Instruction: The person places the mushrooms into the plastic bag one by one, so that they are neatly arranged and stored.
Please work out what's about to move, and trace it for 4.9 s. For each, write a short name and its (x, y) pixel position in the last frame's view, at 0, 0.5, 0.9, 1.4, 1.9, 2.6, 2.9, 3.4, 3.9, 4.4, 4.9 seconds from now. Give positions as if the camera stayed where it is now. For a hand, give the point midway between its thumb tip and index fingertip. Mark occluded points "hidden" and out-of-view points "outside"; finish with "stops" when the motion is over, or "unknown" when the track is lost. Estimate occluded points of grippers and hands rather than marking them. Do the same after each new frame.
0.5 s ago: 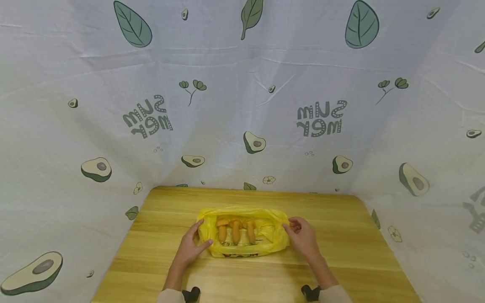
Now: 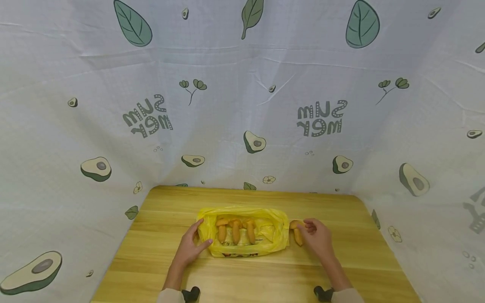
orange-yellow mushroom: (296, 231) (296, 231) (296, 231) (296, 231) (296, 230) (300, 230) (304, 226) (303, 219) (296, 213) (288, 211) (278, 212)
right hand: (310, 225) (313, 231) (312, 235) (309, 237) (307, 238) (311, 237) (314, 233) (314, 226) (306, 221) (297, 219) (287, 220)

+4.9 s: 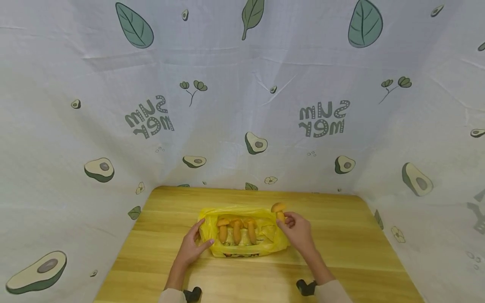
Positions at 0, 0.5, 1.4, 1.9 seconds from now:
orange-yellow mushroom: (280, 213) (272, 216) (268, 223) (266, 226)
right hand: (289, 220) (281, 223) (277, 230) (276, 232)

